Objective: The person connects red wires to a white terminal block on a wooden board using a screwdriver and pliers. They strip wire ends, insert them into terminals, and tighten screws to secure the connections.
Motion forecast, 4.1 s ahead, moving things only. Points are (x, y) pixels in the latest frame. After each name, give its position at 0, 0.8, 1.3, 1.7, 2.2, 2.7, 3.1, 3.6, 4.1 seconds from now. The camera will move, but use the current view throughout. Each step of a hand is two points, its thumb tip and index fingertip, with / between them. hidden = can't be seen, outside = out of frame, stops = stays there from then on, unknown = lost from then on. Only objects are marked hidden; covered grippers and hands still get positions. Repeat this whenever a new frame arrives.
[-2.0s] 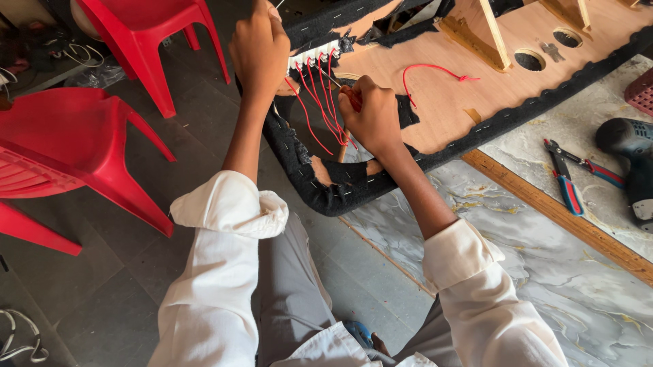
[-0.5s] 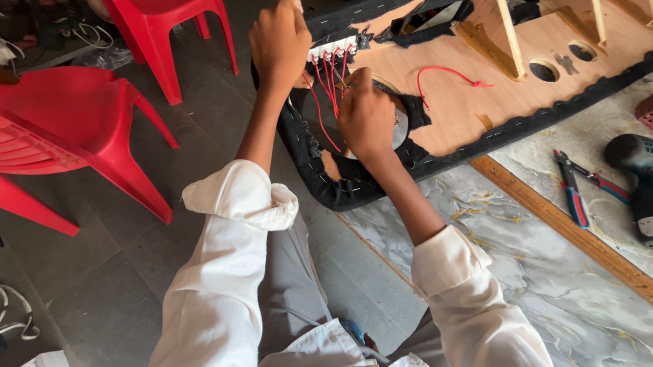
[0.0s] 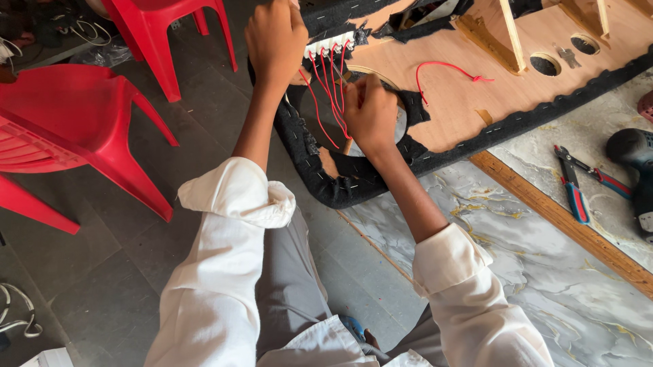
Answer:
right hand: (349, 84)/(357, 86) (344, 84)/(349, 96) (348, 86)/(355, 96) (351, 81)/(353, 93) (351, 82)/(353, 87) (347, 93)/(354, 80) (346, 91)/(355, 79) (348, 94)/(357, 81) (352, 97)/(364, 83)

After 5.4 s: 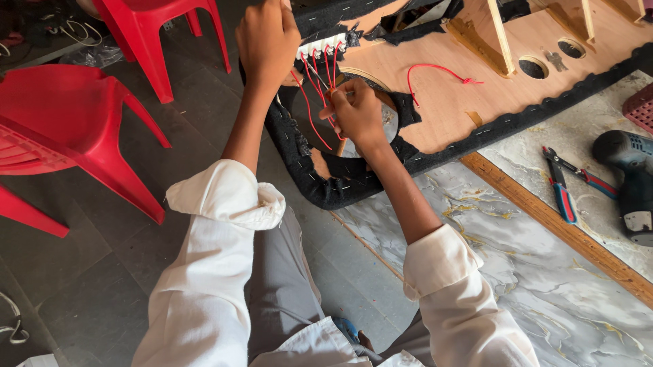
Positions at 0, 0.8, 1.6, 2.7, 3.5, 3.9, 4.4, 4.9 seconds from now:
right hand: (334, 92)/(336, 96) (329, 98)/(337, 78) (329, 89)/(337, 76) (335, 100)/(343, 77) (328, 92)/(329, 93) (327, 92)/(327, 93) (328, 99)/(341, 74) (329, 102)/(342, 77)

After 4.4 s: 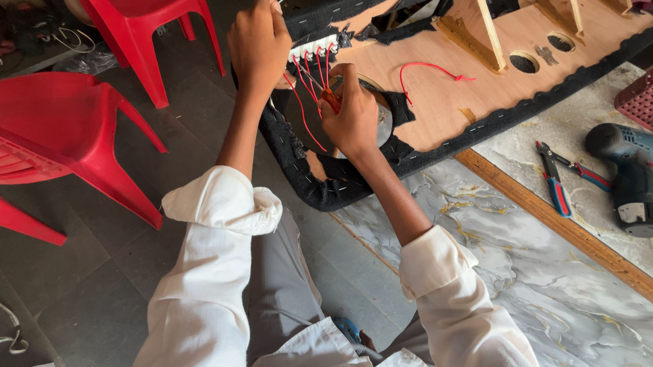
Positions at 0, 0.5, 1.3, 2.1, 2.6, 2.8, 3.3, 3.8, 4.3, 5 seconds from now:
right hand: (324, 100)/(335, 75) (325, 103)/(337, 78) (323, 96)/(329, 80) (321, 102)/(329, 86) (314, 104)/(318, 97) (314, 100)/(318, 95) (315, 99)/(316, 97) stops

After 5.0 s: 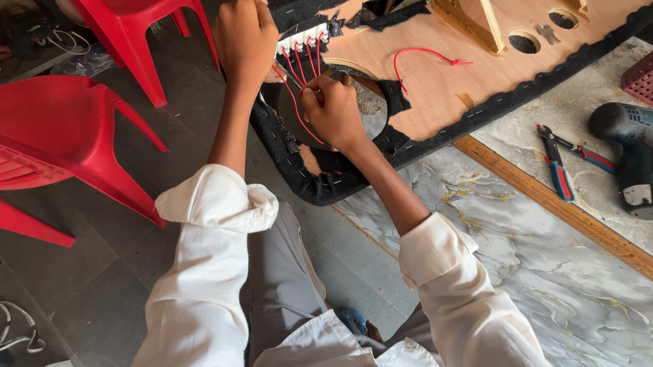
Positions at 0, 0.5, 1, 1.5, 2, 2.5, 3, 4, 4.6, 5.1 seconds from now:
red-handled screwdriver: (314, 95) (313, 95) (314, 96) (308, 95) (301, 95) stops
right hand: (307, 90)/(306, 95) (307, 90)/(305, 95) (307, 89)/(306, 95) (304, 103)/(304, 87) (299, 99)/(305, 75) (298, 94)/(309, 71) (297, 98)/(306, 99) (303, 94)/(314, 103) (308, 90)/(308, 100) (302, 92)/(305, 106)

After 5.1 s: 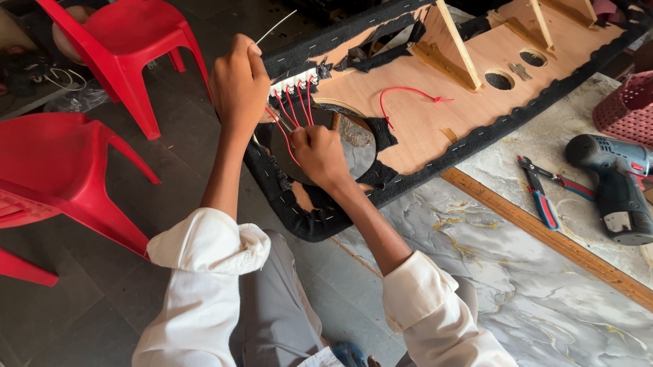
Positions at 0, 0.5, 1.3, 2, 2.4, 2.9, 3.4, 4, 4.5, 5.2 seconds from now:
red-handled screwdriver: (293, 131) (292, 128) (287, 124) (295, 127) (436, 115) (444, 125) stops
thin silver wire: (272, 28) (273, 27) (272, 25) (271, 29) (274, 30) (315, 63) (312, 68) (338, 75) (341, 72) (329, 75)
left hand: (251, 47)/(253, 51) (252, 47)/(254, 52) (251, 46)/(253, 50) (250, 47)/(250, 51) (253, 48)/(251, 51) (291, 68)/(293, 69) (301, 74)/(295, 80) (278, 50)/(257, 66) stops
right hand: (294, 128)/(298, 141) (295, 127)/(297, 129) (288, 128)/(302, 139) (290, 134)/(301, 129) (436, 101)/(442, 101) (346, 64)/(341, 66) (322, 64)/(320, 66) (364, 65)/(370, 66) (363, 61)/(371, 63) (349, 67)/(343, 71)

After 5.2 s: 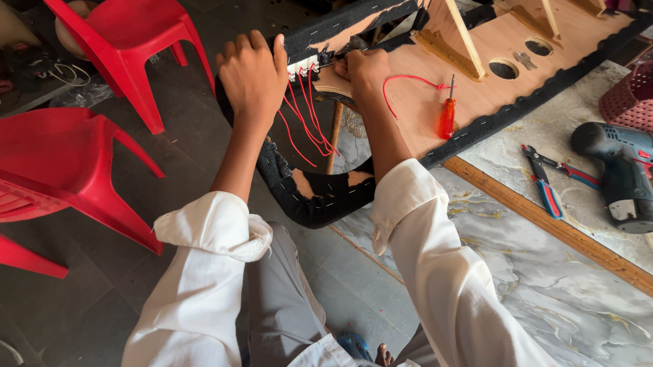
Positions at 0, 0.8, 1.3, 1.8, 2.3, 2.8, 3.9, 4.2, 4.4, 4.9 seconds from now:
thin silver wire: (331, 63) (325, 65) (327, 64) (328, 64) (329, 63) (328, 63) (328, 64) (328, 63) (327, 64) (350, 49)
right hand: (352, 55)/(345, 60) (339, 52)/(335, 60) (340, 51)/(338, 56) (341, 52)/(337, 60) (339, 47)/(337, 55) (339, 56)/(337, 58) (338, 57)/(338, 61) (338, 57)/(339, 61) (335, 54)/(337, 57) (335, 60)/(328, 66)

